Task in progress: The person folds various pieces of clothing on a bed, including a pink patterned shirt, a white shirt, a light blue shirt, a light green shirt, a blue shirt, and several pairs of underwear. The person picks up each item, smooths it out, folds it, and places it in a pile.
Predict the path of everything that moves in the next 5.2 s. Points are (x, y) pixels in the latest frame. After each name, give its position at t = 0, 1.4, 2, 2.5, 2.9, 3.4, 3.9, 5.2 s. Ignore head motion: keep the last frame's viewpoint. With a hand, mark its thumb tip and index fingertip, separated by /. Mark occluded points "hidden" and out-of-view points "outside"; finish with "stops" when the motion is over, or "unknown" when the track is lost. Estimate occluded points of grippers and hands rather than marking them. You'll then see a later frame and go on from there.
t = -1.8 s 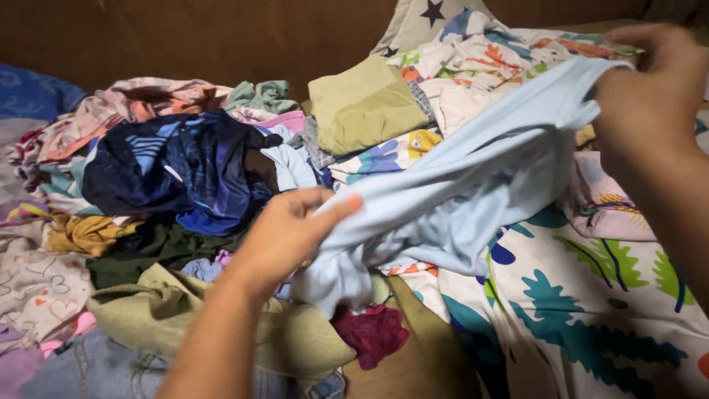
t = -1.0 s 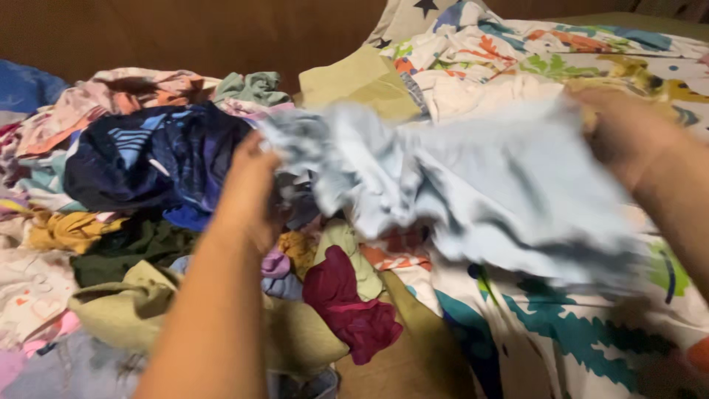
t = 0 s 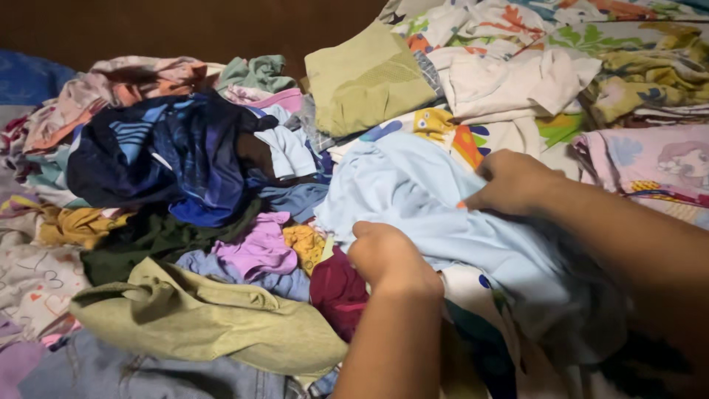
pale blue ruffled garment: (443, 227) (492, 201) (488, 235) (523, 190) (500, 193) (474, 184) (383, 324) outside
lilac purple garment: (257, 248) (257, 248) (257, 248) (257, 248) (257, 248) (257, 248) (197, 229) (403, 309)
left hand: (356, 225)/(381, 228) (354, 68)/(340, 61) (419, 200)/(367, 170) (456, 174)/(460, 180) (429, 194)/(387, 164) (350, 246)/(334, 236) (204, 204)/(210, 215) (372, 218)/(360, 215)
right hand: (466, 205)/(486, 177) (566, 110)/(606, 3) (517, 215)/(506, 152) (467, 250)/(480, 181) (432, 259)/(437, 207) (470, 221)/(460, 190) (291, 318)/(292, 316) (445, 292)/(451, 260)

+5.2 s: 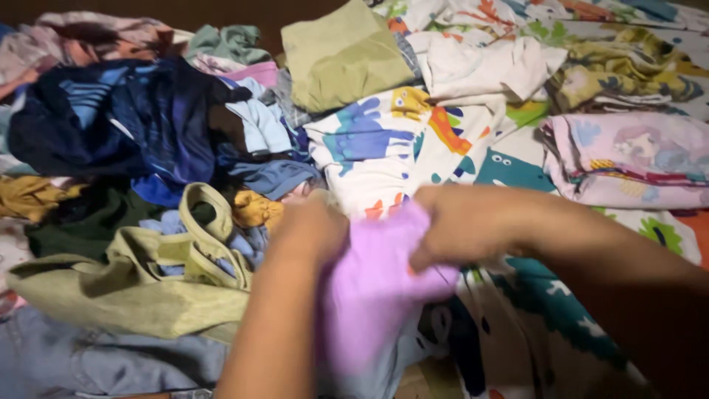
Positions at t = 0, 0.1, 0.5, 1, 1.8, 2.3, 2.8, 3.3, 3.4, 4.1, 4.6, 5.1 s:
lilac purple garment: (377, 283) (383, 323) (355, 347) (362, 335) stops
light green shorts: (307, 219) (307, 219) (307, 219) (306, 223) (388, 129) (353, 162) (398, 157) (464, 134) (438, 139) (349, 130) (439, 122) (336, 108)
olive green tank top: (150, 283) (150, 283) (128, 295) (170, 370) stops
left hand: (348, 199)/(336, 196) (359, 273)/(351, 272) (213, 248)/(212, 243) (320, 236)/(304, 246) (332, 110)/(315, 115) (252, 122)/(240, 117) (323, 61)/(318, 70) (386, 142)/(345, 116) (315, 164)/(272, 128) outside (270, 119)/(231, 104) (200, 51)/outside
right hand: (417, 268)/(424, 239) (421, 306)/(408, 280) (375, 359)/(333, 328) (332, 227)/(294, 195) outside (462, 132)/(445, 73) (494, 50)/(475, 35) outside outside (448, 83)/(428, 24) outside (443, 62)/(444, 18)

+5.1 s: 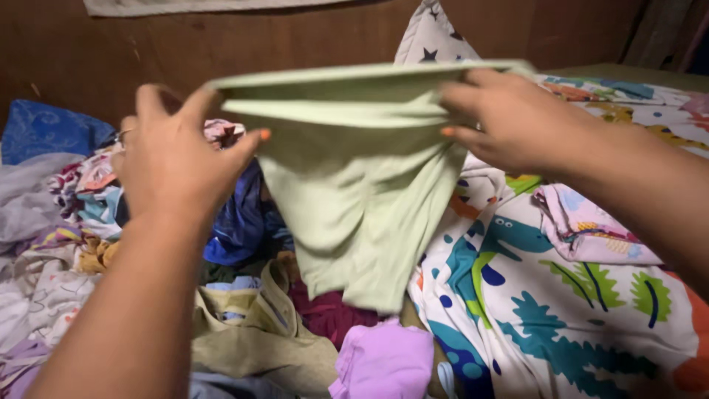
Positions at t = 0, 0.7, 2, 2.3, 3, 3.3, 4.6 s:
light green shorts: (360, 177) (342, 231) (374, 231) (397, 236) (464, 186) (442, 244) (437, 259)
left hand: (262, 142)/(222, 96) (226, 151)/(195, 157) (345, 147)/(362, 133) (408, 172)/(370, 124) (400, 243)/(392, 220) (354, 191)/(328, 182) (338, 215)/(326, 225)
right hand: (443, 141)/(442, 110) (437, 215)/(442, 200) (413, 191)/(382, 140) (447, 169)/(429, 154) (487, 75)/(486, 92) (533, 183)/(579, 198) (498, 264)/(500, 246)

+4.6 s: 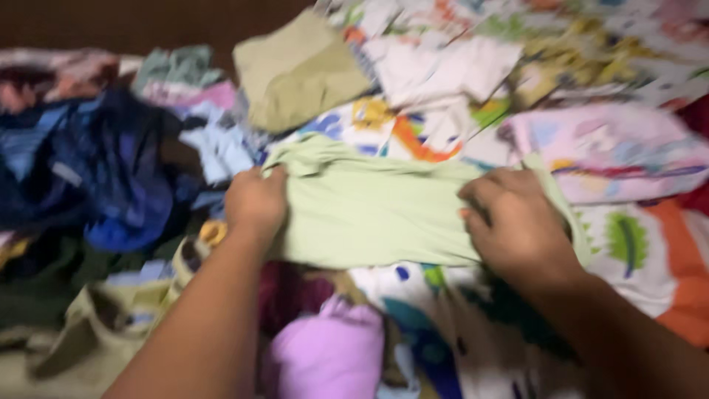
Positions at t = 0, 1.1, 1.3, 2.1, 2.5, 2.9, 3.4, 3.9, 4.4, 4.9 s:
light green shorts: (399, 211) (414, 195) (400, 203) (466, 199) (474, 194) (445, 101) (409, 212) (382, 166) (307, 50) (301, 59)
left hand: (281, 170)/(270, 182) (296, 160)/(309, 177) (284, 159)/(293, 165) (439, 200)/(434, 175) (432, 180)/(420, 161) (373, 54)/(435, 86) (394, 215)/(364, 182) (370, 154)/(338, 135) (315, 73)/(268, 26) (312, 132)/(269, 81)
right hand: (465, 212)/(467, 191) (544, 147)/(566, 152) (515, 174)/(545, 149) (491, 162)/(524, 144) (481, 172)/(485, 167) (465, 116)/(462, 57) (430, 207)/(441, 181) (405, 154)/(418, 120) (346, 52)/(357, 2) (318, 99)/(326, 53)

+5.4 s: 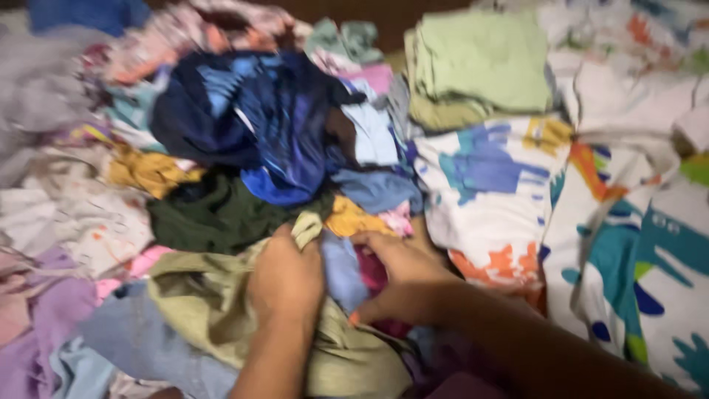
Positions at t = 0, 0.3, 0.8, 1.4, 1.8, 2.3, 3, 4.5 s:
periwinkle blue shirt: (341, 272) (386, 223) (519, 190) (704, 306) outside outside (603, 291) (633, 295)
olive green tank top: (249, 316) (303, 319) (299, 328) stops
left hand: (316, 234)/(296, 227) (360, 198)/(340, 178) (424, 252)/(365, 180) (583, 148)/(559, 174) outside/(652, 81) (492, 254)/(437, 262) (435, 215)/(449, 221) (458, 232)/(440, 243)
right hand: (363, 297)/(364, 246) (373, 257)/(363, 229) (575, 82)/(520, 98) outside/(669, 125) outside outside (668, 293)/(686, 302) (589, 284)/(605, 228)

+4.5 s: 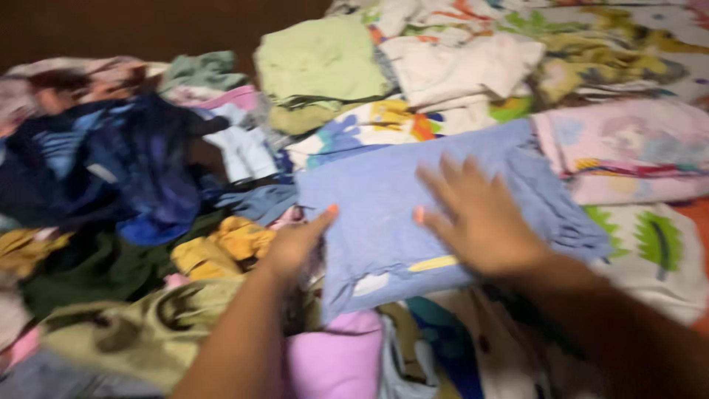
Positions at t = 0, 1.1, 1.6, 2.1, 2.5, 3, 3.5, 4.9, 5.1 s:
periwinkle blue shirt: (432, 216) (416, 214) (469, 214) (477, 191) (467, 199) (445, 184) (417, 202) (436, 188) (457, 206)
left hand: (334, 209)/(328, 224) (285, 187)/(278, 182) (452, 180)/(449, 164) (441, 219)/(439, 176) (409, 162)/(380, 150) (361, 167)/(345, 169) (357, 197)/(335, 201) (361, 162)/(343, 173) (395, 165)/(382, 173)
right hand: (426, 219)/(431, 171) (400, 188)/(395, 182) (518, 194)/(531, 177) (433, 224)/(442, 177) (438, 219)/(468, 169) (452, 262)/(425, 228) (460, 231)/(475, 185) (396, 253)/(424, 186) (378, 281)/(419, 198)

